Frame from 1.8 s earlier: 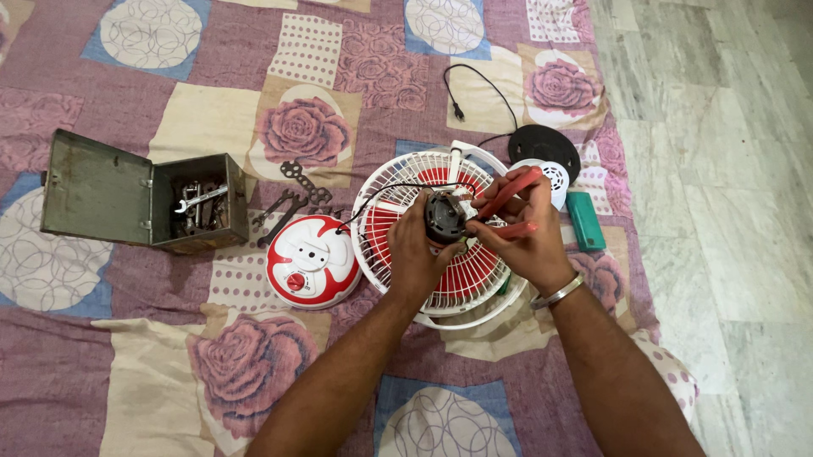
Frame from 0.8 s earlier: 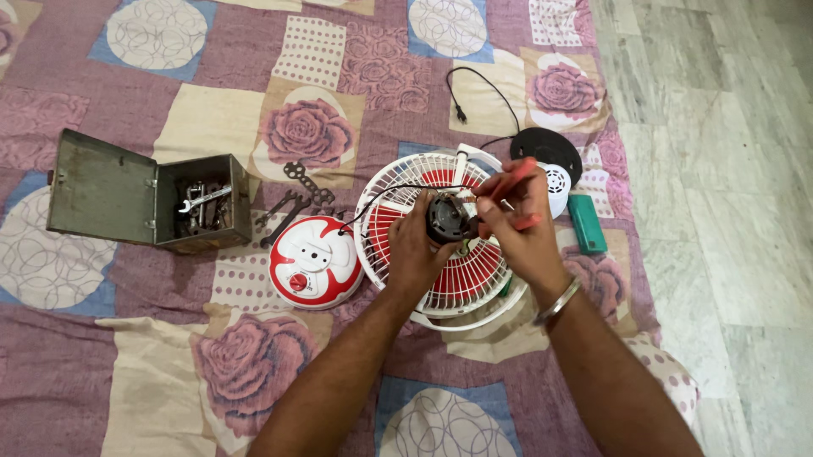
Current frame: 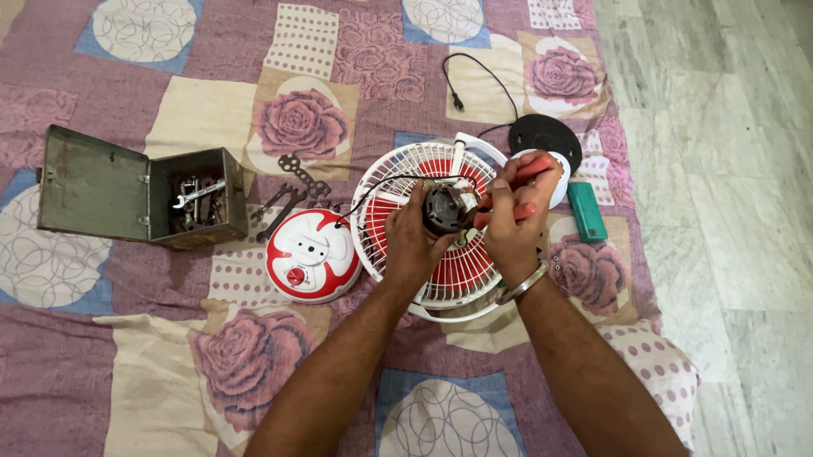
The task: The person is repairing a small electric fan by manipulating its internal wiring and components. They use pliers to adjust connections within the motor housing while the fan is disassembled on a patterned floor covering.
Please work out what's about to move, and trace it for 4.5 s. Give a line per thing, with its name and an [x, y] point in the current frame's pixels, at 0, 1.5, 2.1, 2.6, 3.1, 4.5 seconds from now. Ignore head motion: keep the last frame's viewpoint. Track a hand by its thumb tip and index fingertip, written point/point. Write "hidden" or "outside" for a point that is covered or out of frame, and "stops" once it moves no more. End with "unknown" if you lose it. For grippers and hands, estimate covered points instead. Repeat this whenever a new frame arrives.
right hand: [498, 179]/[520, 160] [490, 188]/[512, 143] [493, 203]/[513, 140] [501, 188]/[542, 148] [517, 179]/[514, 147] [510, 195]/[508, 161]

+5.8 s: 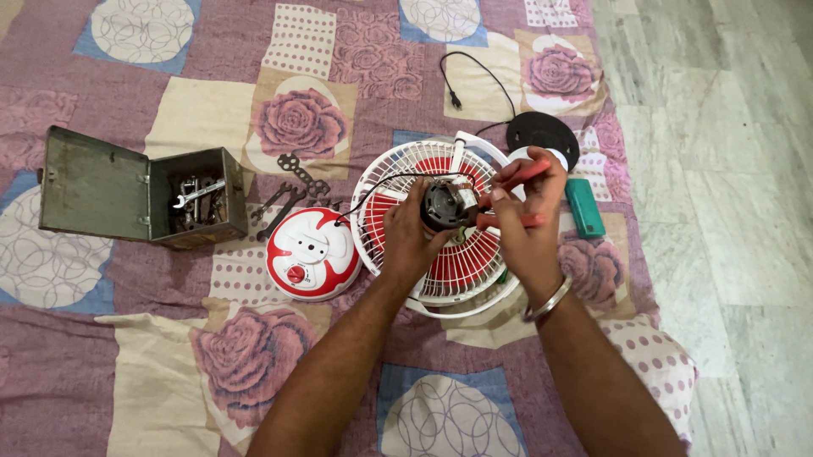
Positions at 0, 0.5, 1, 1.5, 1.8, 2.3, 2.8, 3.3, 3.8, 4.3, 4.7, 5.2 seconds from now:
red-handled pliers: [506, 201] [500, 203] [504, 201] [498, 201] [506, 202] [494, 206] [556, 195] [594, 244] [585, 250] stops
left hand: [456, 236]/[417, 177] [458, 238]/[418, 178] [457, 236]/[419, 178] [457, 237]/[419, 177] [456, 237]/[418, 177] [458, 237]/[419, 177] [458, 234]/[440, 193] [457, 230]/[455, 210] [458, 228]/[455, 214] [462, 227]/[461, 217] stops
right hand: [495, 193]/[528, 149] [505, 195]/[504, 166] [490, 191]/[527, 151] [503, 193]/[501, 162] [498, 192]/[529, 149] [496, 206]/[490, 172] [576, 194]/[626, 146] [609, 239]/[644, 202] [595, 242]/[621, 204] stops

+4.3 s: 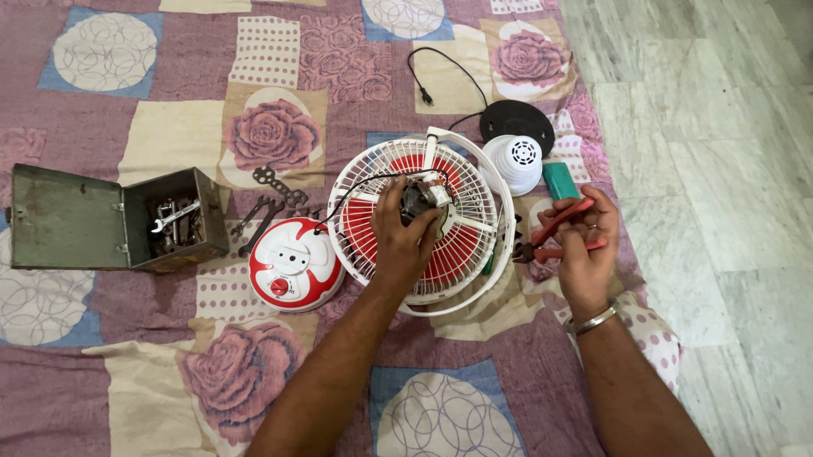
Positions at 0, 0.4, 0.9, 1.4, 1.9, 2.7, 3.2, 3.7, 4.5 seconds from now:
red-handled pliers: [556, 236] [556, 238] [556, 238] [556, 237] [508, 212] [466, 192] [462, 191] [456, 186] [462, 195]
left hand: [439, 226]/[437, 215] [441, 223]/[437, 218] [442, 223]/[437, 219] [442, 224]/[436, 211] [435, 231]/[426, 212] [435, 233]/[422, 204] stops
right hand: [565, 228]/[584, 189] [564, 230]/[583, 190] [565, 230]/[585, 190] [566, 229]/[588, 188] [519, 190]/[534, 185] [470, 185]/[472, 150] [467, 174]/[485, 143] [457, 175]/[452, 135] [461, 177]/[448, 155]

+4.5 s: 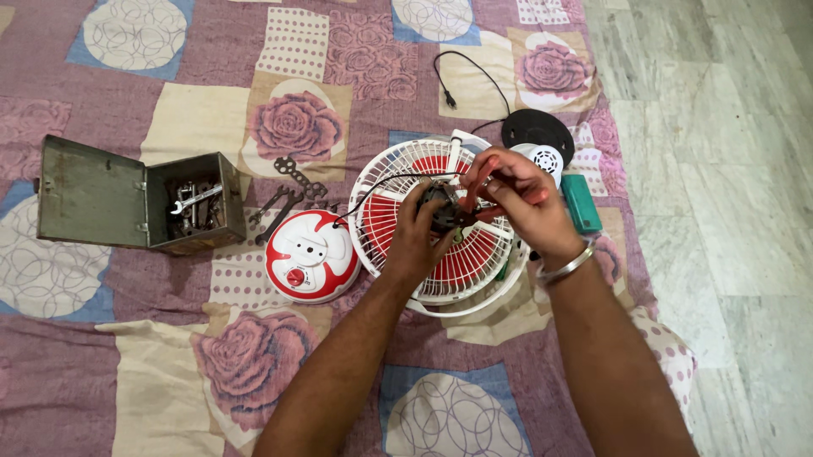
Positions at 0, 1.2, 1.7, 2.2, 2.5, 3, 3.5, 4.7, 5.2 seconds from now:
red-handled pliers: [490, 197] [490, 195] [515, 194] [502, 198] [502, 200] [488, 197] [575, 227] [565, 248] [565, 249]
left hand: [454, 236]/[441, 202] [454, 237]/[440, 205] [454, 236]/[442, 206] [455, 234]/[442, 205] [455, 235]/[442, 205] [454, 235]/[445, 206] [453, 233]/[455, 212] [460, 225]/[449, 217] [457, 225]/[456, 213]
right hand: [490, 180]/[479, 157] [499, 194]/[483, 154] [527, 187]/[545, 155] [507, 193]/[517, 154] [507, 195]/[516, 176] [500, 193]/[476, 177] [600, 223]/[598, 195] [585, 238]/[588, 216] [585, 240]/[586, 217]

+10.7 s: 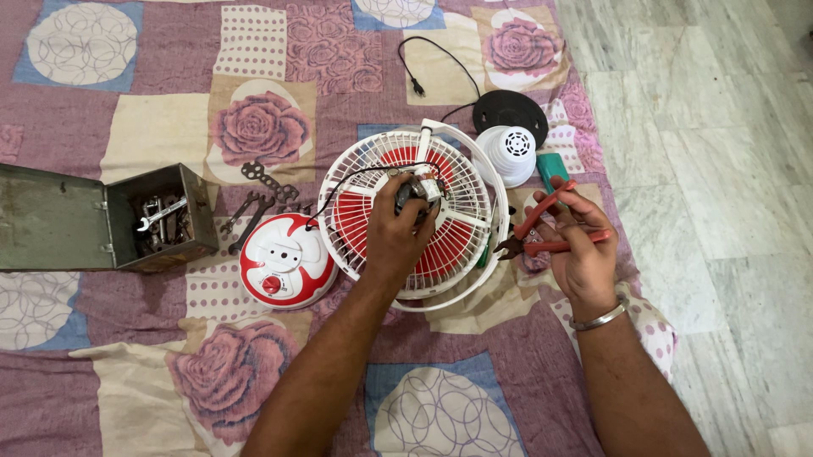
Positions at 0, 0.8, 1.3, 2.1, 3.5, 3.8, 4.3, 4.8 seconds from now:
red-handled pliers: [542, 231] [543, 232] [544, 230] [544, 227] [541, 216] [544, 218] [586, 216] [506, 250]
left hand: [438, 211]/[423, 206] [438, 214]/[432, 207] [442, 217]/[426, 209] [446, 219]/[426, 212] [442, 205]/[431, 199] [433, 206]/[427, 195] [444, 222]/[442, 209] [468, 253]/[469, 224]
right hand: [560, 224]/[561, 196] [559, 225]/[561, 197] [561, 224]/[564, 194] [564, 213]/[562, 190] [562, 207]/[562, 182] [565, 209]/[567, 182] [553, 212]/[544, 193] [474, 256]/[468, 238]

